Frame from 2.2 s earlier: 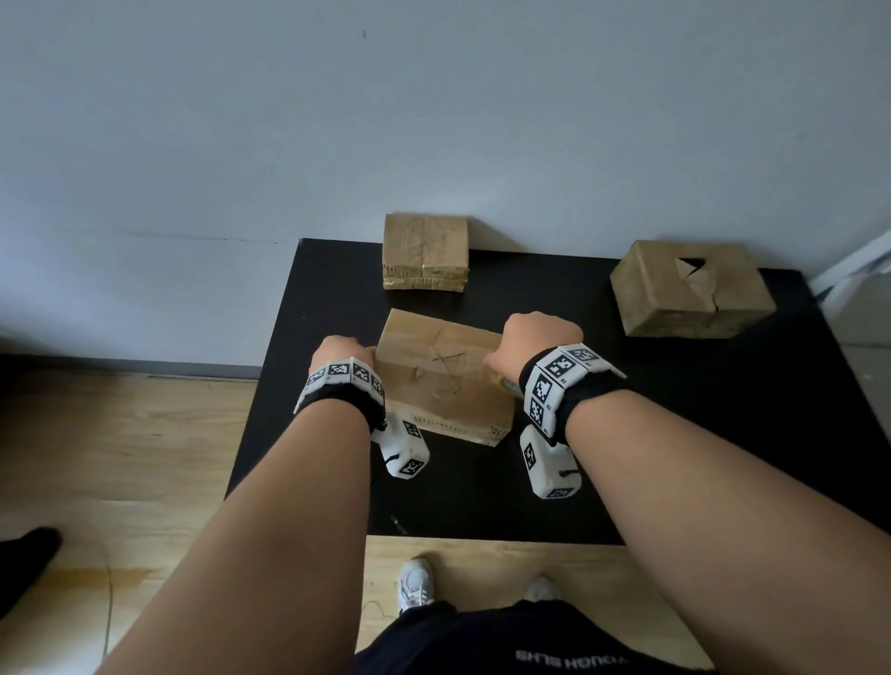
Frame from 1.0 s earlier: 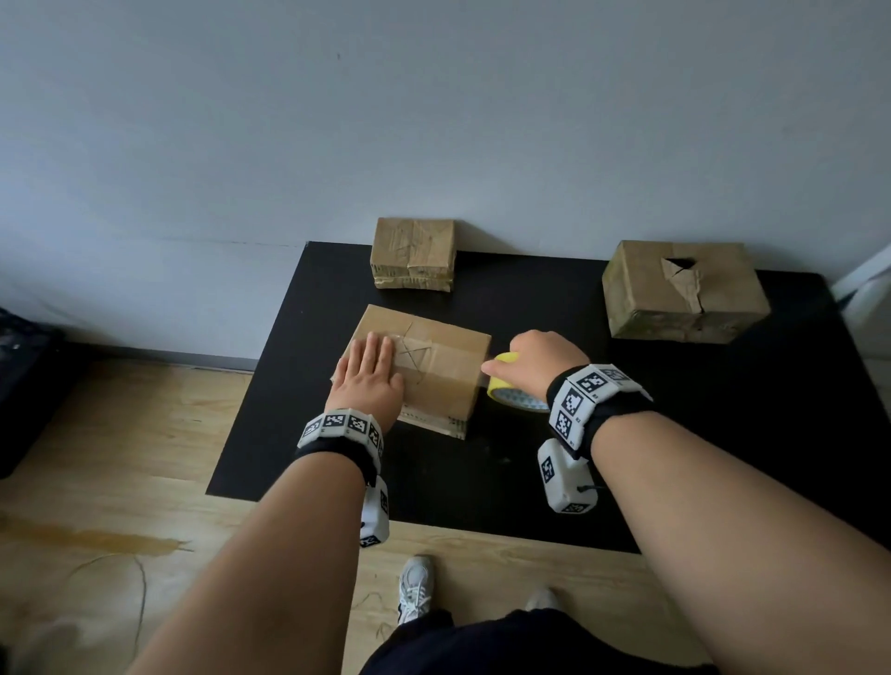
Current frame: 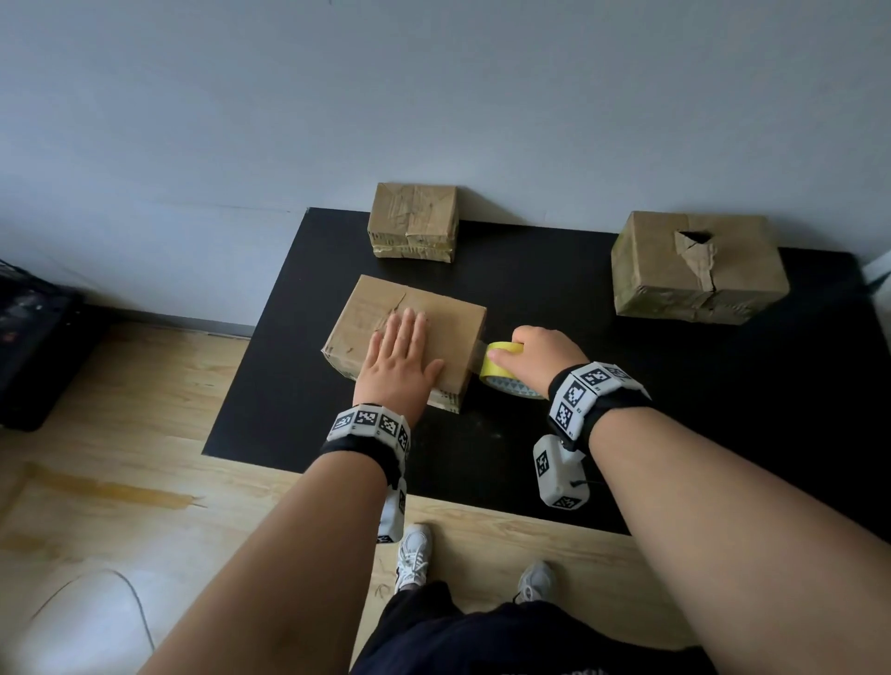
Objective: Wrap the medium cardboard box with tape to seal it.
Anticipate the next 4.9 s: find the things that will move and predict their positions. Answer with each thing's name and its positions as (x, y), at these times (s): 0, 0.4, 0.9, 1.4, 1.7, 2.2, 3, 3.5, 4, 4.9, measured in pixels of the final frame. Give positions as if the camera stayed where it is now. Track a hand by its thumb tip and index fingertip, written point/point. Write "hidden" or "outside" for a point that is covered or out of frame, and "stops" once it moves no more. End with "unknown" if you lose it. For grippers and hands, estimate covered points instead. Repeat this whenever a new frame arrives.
yellow and black utility knife: hidden hidden hidden (566, 390) (568, 396) (583, 364) (488, 424) (488, 435) (568, 395) hidden
left hand: (438, 356)/(418, 314) (443, 355)/(432, 316) (452, 350)/(435, 313) (475, 352)/(455, 304) (475, 354)/(455, 306) (479, 350)/(456, 312) (454, 379)/(458, 344) (454, 375)/(461, 335) (466, 353)/(463, 329) (467, 356)/(455, 318)
right hand: (492, 351)/(519, 363) (493, 354)/(518, 367) (499, 359)/(515, 361) (575, 376)/(578, 361) (564, 419)/(581, 388) (593, 383)/(597, 372) (493, 393)/(493, 361) (490, 409)/(476, 395) (566, 367)/(570, 356) (520, 345)/(531, 336)

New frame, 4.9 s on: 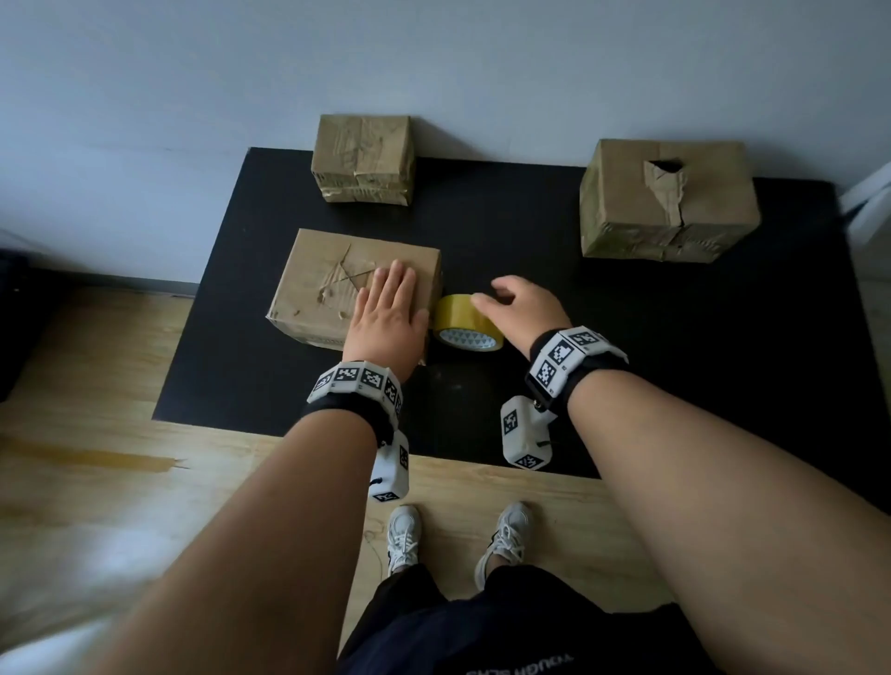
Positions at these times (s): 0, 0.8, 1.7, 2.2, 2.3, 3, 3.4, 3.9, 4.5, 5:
medium cardboard box: (356, 291) (356, 289) (356, 289) (359, 295) (359, 296) (403, 283) stops
yellow tape roll: (468, 323) (473, 320) (507, 314) (480, 300) (479, 297) (524, 281) (501, 280) (475, 291) (489, 305) (481, 302)
left hand: (419, 305)/(406, 264) (430, 309)/(412, 265) (433, 291)/(424, 273) (343, 334)/(357, 275) (346, 333)/(359, 275) (444, 297)/(418, 277) (444, 255)/(456, 251) (441, 268)/(441, 274) (451, 270)/(454, 276) (446, 259)/(446, 259)
right hand: (474, 291)/(489, 281) (468, 320)/(464, 317) (496, 302)/(497, 305) (479, 292)/(484, 305) (485, 290)/(487, 298) (539, 278)/(538, 285) (520, 276)/(513, 282) (480, 282)/(480, 290) (493, 300)/(495, 291) (488, 293)/(484, 298)

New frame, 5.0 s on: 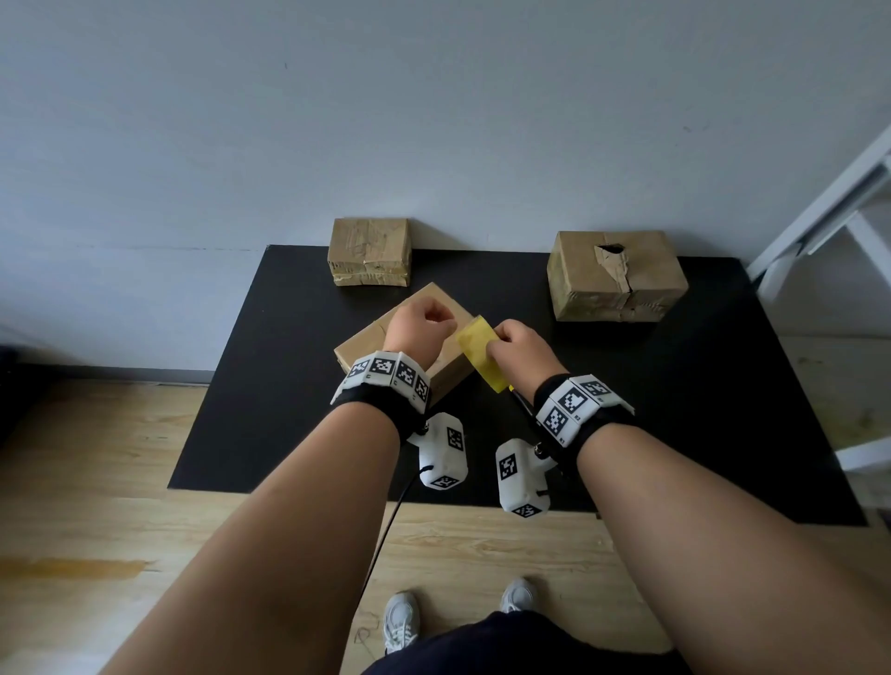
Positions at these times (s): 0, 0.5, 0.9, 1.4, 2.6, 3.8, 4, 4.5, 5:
yellow tape roll: (483, 352) (480, 351) (474, 348) (480, 356) (484, 363) (494, 362) (495, 370) (483, 380) (482, 381)
left hand: (453, 320)/(453, 320) (461, 330)/(442, 294) (454, 321)/(456, 321) (454, 316)/(457, 320) (438, 317)/(440, 311) (387, 279)/(389, 275) (390, 272)/(396, 269) (379, 285)/(379, 283) (390, 297)/(394, 296)
right hand: (489, 344)/(486, 349) (484, 343)/(482, 349) (480, 339)/(478, 344) (479, 322)/(485, 338) (473, 342)/(483, 349) (484, 332)/(498, 351) (477, 338)/(502, 355) (469, 343)/(491, 365) (473, 350)/(489, 366)

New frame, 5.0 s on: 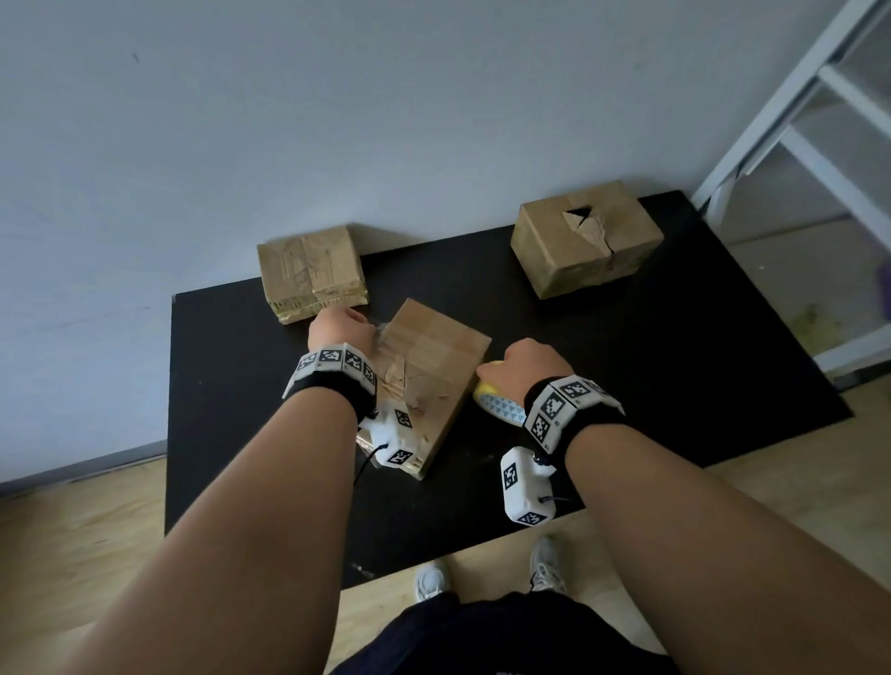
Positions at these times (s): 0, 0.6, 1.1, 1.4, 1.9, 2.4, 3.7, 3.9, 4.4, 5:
medium cardboard box: (419, 383) (422, 376) (416, 387) (416, 389) (417, 390) (415, 391) (397, 373) (400, 372) (393, 362) (404, 382)
yellow tape roll: (503, 398) (498, 398) (495, 398) (497, 400) (495, 403) (501, 402) (475, 374) (479, 397) (465, 383) (470, 381)
left hand: (365, 329)/(369, 327) (376, 325)/(379, 323) (420, 367)/(403, 329) (433, 376)/(407, 337) (442, 383)/(438, 342) (454, 423)/(428, 342) (372, 342)/(381, 306) (374, 343)/(383, 306) (382, 343)/(372, 315) (402, 359)/(389, 318)
right hand: (483, 367)/(504, 379) (482, 368)/(500, 382) (477, 367)/(499, 382) (479, 368)/(502, 383) (484, 368)/(499, 385) (484, 365)/(501, 379) (453, 338)/(476, 367) (452, 355)/(478, 369) (439, 351)/(465, 373) (435, 349)/(463, 357)

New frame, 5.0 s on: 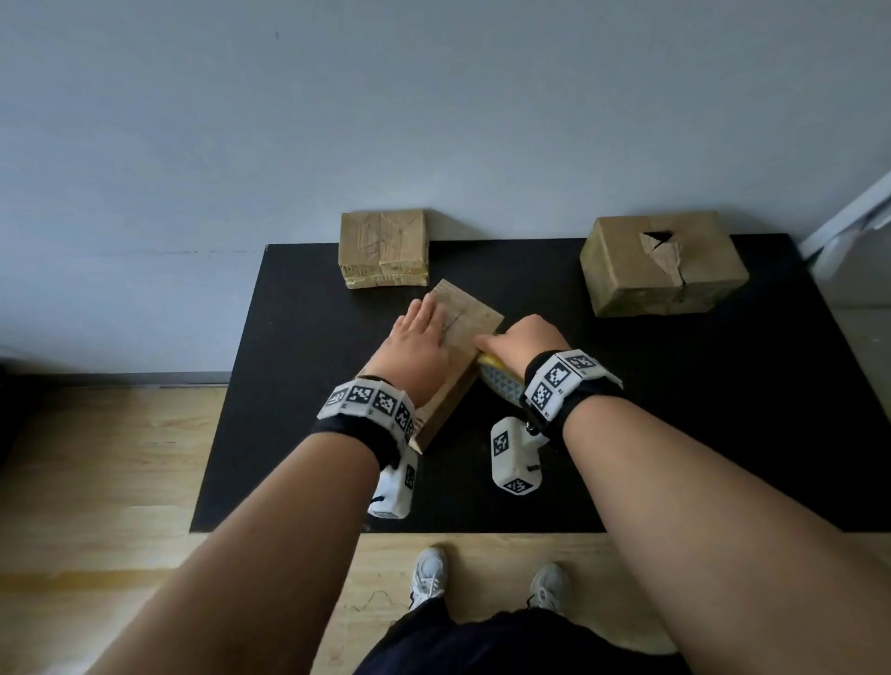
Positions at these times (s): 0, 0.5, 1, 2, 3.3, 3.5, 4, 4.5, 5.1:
medium cardboard box: (436, 359) (428, 363) (440, 365) (441, 363) (433, 376) (427, 372) (414, 372) (420, 372) (411, 375)
yellow tape roll: (501, 376) (500, 374) (506, 370) (517, 388) (516, 404) (502, 397) (485, 390) (504, 424) (490, 414)
left hand: (441, 339)/(439, 299) (470, 363)/(460, 313) (454, 384)/(457, 309) (447, 379)/(442, 296) (434, 376)/(424, 312) (419, 364)/(393, 305) (394, 367)/(417, 310) (396, 365)/(420, 314) (416, 371)/(433, 320)
right hand: (474, 337)/(501, 352) (475, 338)/(499, 356) (474, 329)/(501, 350) (494, 355)/(512, 388) (488, 361)/(524, 388) (474, 353)/(508, 375) (455, 340)/(486, 357) (484, 378)/(511, 390) (473, 378)/(494, 402)

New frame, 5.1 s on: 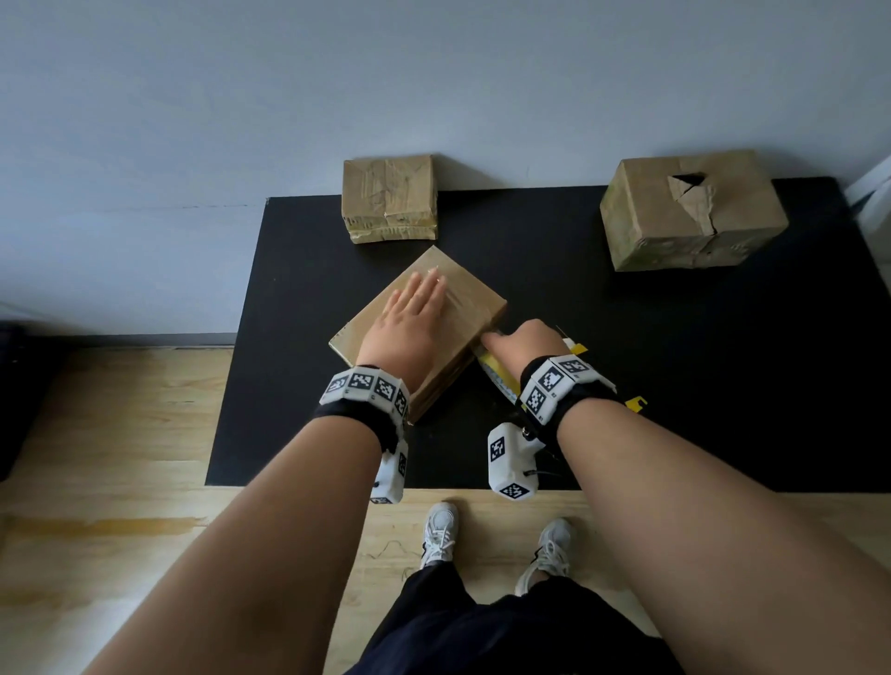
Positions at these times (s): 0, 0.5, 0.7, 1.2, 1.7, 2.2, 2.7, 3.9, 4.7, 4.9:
medium cardboard box: (419, 330) (420, 325) (421, 327) (469, 333) (453, 323) (448, 312) (445, 326) stops
yellow tape roll: (501, 370) (508, 374) (511, 377) (536, 323) (504, 303) (516, 323) (513, 353) (510, 358) (495, 313) (484, 315)
left hand: (424, 326)/(442, 272) (471, 367)/(461, 286) (459, 365)/(423, 281) (484, 315)/(441, 284) (439, 294)/(451, 276) (418, 282)/(435, 287) (404, 289)/(418, 284) (469, 329)/(443, 279) (455, 345)/(412, 270) (449, 343)/(403, 268)
right hand: (483, 334)/(506, 358) (490, 333)/(516, 354) (491, 335)/(519, 353) (507, 267)/(540, 293) (497, 250)/(526, 285) (500, 270)/(536, 308) (490, 306)/(519, 329) (490, 310)/(515, 335) (463, 273)/(498, 305) (471, 285)/(491, 317)

